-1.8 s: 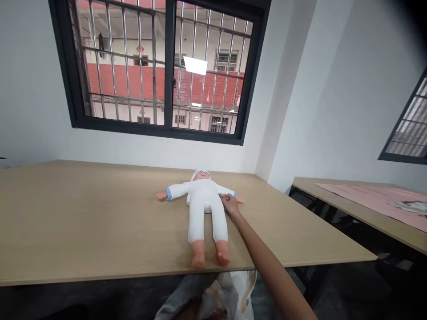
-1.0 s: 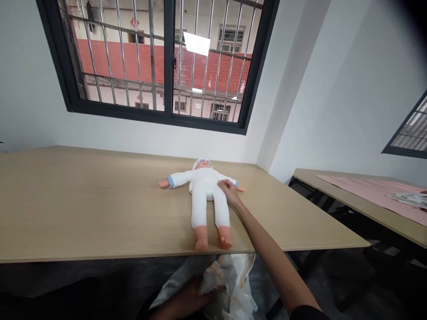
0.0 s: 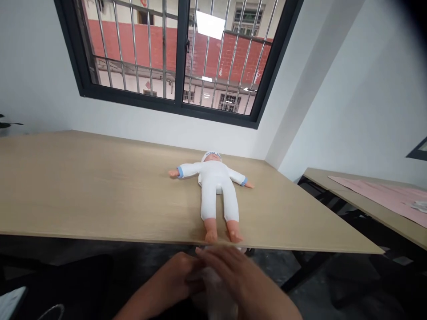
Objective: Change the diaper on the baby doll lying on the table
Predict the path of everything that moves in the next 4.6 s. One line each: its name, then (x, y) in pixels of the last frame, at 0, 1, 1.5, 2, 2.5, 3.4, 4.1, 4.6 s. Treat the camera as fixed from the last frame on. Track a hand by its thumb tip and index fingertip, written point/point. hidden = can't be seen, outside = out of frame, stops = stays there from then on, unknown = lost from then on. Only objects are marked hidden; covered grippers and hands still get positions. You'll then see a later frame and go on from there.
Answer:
white diaper with colorful print: (219, 292) (215, 275) (218, 277) (219, 294) (219, 300) (218, 298) (211, 293) (207, 281)
left hand: (208, 285)/(214, 288) (212, 246)/(203, 245) (219, 264)/(216, 229) (226, 277)/(228, 270) (223, 269)/(213, 273) (216, 257)/(211, 267) (212, 258)/(206, 265) (217, 290)/(211, 272)
right hand: (209, 311)/(198, 256) (229, 263)/(235, 243) (228, 265)/(231, 253) (241, 274)/(241, 260) (235, 279)/(239, 263) (244, 275)/(249, 270) (224, 276)/(228, 258) (218, 282)/(215, 286)

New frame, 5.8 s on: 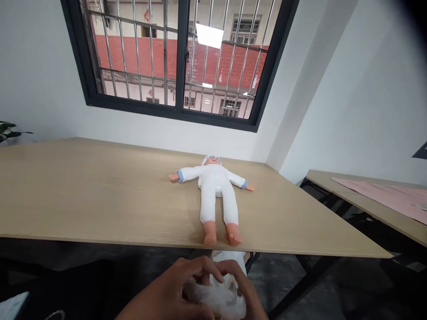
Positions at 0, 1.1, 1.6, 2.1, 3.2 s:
baby doll in white outfit: (216, 184) (216, 184) (212, 182) (210, 171) (217, 165)
white diaper with colorful print: (217, 298) (221, 267) (248, 245) (346, 179) (215, 198)
left hand: outside/(215, 287) (209, 211)/(215, 225) (208, 198)/(229, 213) (208, 163)/(224, 170) (225, 119)/(241, 124)
right hand: (215, 319)/(217, 276) (229, 258)/(229, 233) (280, 224)/(280, 216) (318, 188)/(326, 186) (208, 187)/(209, 192)

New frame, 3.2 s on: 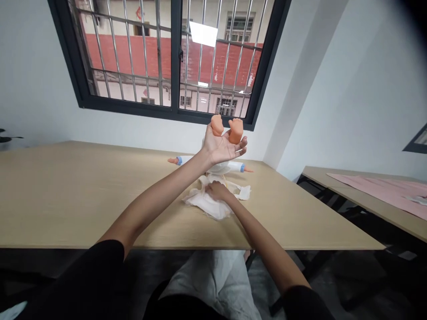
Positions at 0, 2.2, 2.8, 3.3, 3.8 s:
baby doll in white outfit: (215, 165) (213, 168) (213, 168) (213, 181) (213, 182)
white diaper with colorful print: (215, 199) (212, 213) (212, 207) (213, 205) (215, 203)
left hand: (222, 120)/(238, 125) (224, 128)/(236, 133) (218, 127)/(233, 133) (215, 183)/(236, 191) (209, 212)/(227, 214)
right hand: (207, 188)/(208, 192) (203, 194)/(200, 189) (202, 198)/(203, 188) unknown

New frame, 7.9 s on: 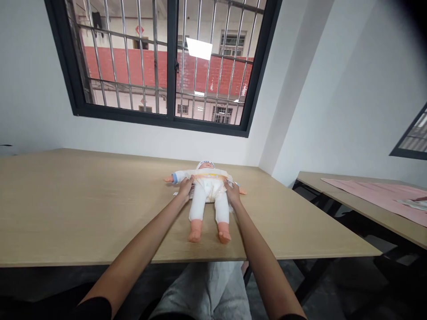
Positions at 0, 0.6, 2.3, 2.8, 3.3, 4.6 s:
left hand: (199, 173)/(197, 178) (189, 175)/(188, 177) unknown
right hand: (225, 180)/(223, 183) (235, 181)/(235, 178) (217, 182)/(216, 178) (226, 181)/(223, 181) (223, 200)/(223, 198) (230, 184)/(232, 179)

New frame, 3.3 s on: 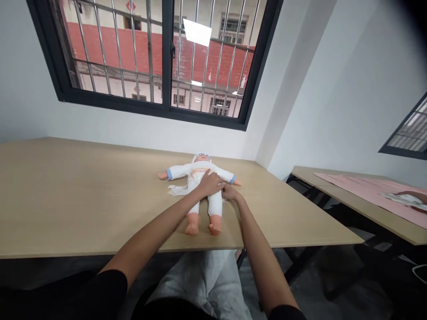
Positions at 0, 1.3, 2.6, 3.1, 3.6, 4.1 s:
left hand: (225, 184)/(221, 188) (220, 178)/(219, 180) (226, 179)/(223, 179) (222, 176)/(221, 178) stops
right hand: (219, 193)/(219, 192) (227, 178)/(229, 173) (230, 176)/(233, 168) (228, 177)/(229, 169) stops

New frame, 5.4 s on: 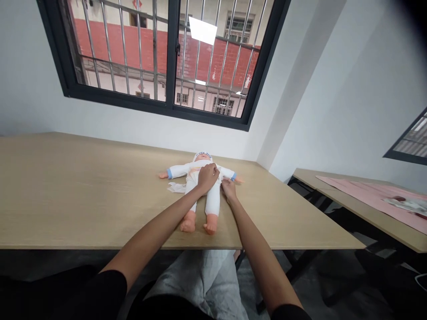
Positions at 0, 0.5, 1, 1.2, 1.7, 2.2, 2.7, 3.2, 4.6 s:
left hand: (216, 170)/(216, 173) (216, 169)/(217, 170) (210, 169)/(210, 172) (210, 169)/(210, 173) (208, 170)/(209, 169) (212, 169)/(211, 170) (209, 167)/(209, 170) (187, 171)/(188, 172) (182, 184)/(180, 183)
right hand: (221, 182)/(221, 180) (219, 176)/(221, 175) (218, 176)/(216, 175) (218, 176)/(215, 174) (218, 176)/(215, 172) (218, 176)/(215, 172) (215, 176)/(212, 171) (221, 173)/(217, 170) (228, 176)/(229, 177)

